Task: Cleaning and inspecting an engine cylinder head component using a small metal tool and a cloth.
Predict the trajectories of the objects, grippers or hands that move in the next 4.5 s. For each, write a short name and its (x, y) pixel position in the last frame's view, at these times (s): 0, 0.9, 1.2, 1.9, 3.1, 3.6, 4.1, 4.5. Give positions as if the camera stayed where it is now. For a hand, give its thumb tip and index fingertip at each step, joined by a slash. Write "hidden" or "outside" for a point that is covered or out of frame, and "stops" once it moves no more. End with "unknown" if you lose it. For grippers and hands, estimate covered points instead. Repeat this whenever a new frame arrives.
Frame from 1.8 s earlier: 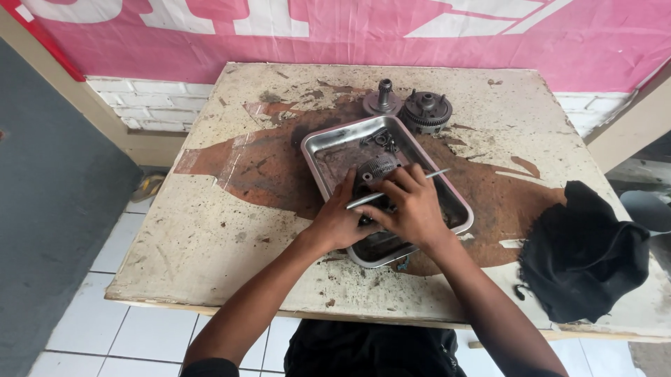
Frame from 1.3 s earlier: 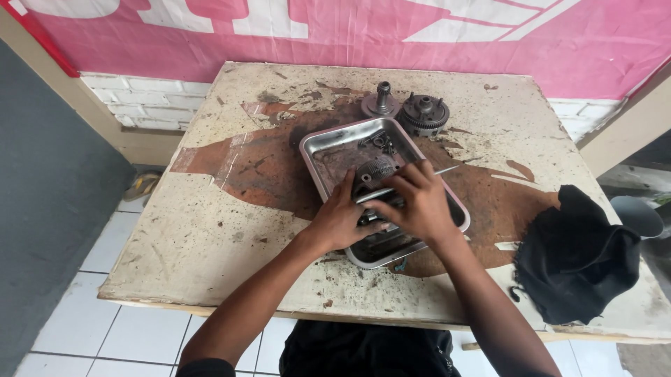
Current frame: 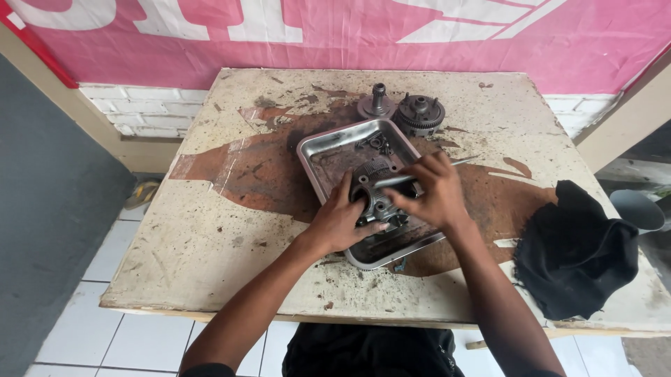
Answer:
thin metal tool: (421, 173) (402, 189) (438, 170) (408, 189) (395, 192) (400, 191) (421, 181) (440, 170)
right hand: (384, 193)/(400, 178) (361, 212)/(382, 193) (396, 183)/(419, 171) (366, 211)/(387, 194) (355, 213)/(378, 197) (358, 216)/(381, 199) (374, 199)/(397, 183) (399, 183)/(422, 173)

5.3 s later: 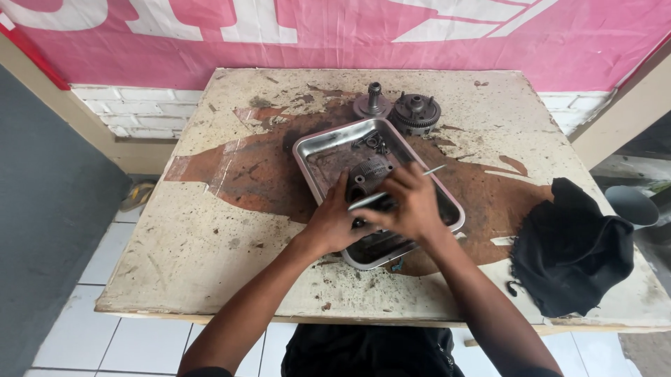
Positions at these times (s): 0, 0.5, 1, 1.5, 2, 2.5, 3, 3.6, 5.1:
thin metal tool: (395, 187) (416, 175) (422, 175) (424, 174) (430, 171) (430, 169) (433, 168) (429, 170) (427, 175)
left hand: (385, 220)/(357, 172) (385, 224)/(364, 196) stops
right hand: (354, 211)/(378, 195) (368, 197)/(392, 180) (377, 191)/(396, 177) (380, 191)/(403, 179) (387, 184)/(408, 172) (391, 183)/(413, 171) (392, 182)/(414, 172) (388, 185)/(410, 174) (389, 200)/(407, 182)

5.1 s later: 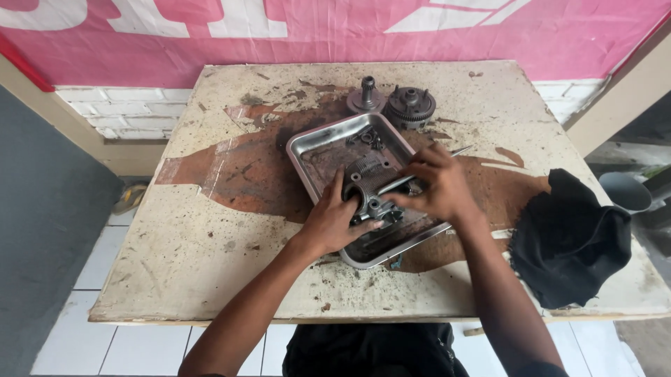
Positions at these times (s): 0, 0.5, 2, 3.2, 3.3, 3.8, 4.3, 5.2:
thin metal tool: (421, 171) (424, 173) (405, 182) (424, 171) (426, 171) (429, 171) (428, 170) (410, 178)
right hand: (384, 197)/(402, 178) (390, 197)/(400, 181) (370, 211)/(384, 189) (389, 196)/(403, 176) (390, 196)/(405, 175) (393, 190)/(411, 174) (392, 192)/(410, 175) (372, 208)/(386, 188)

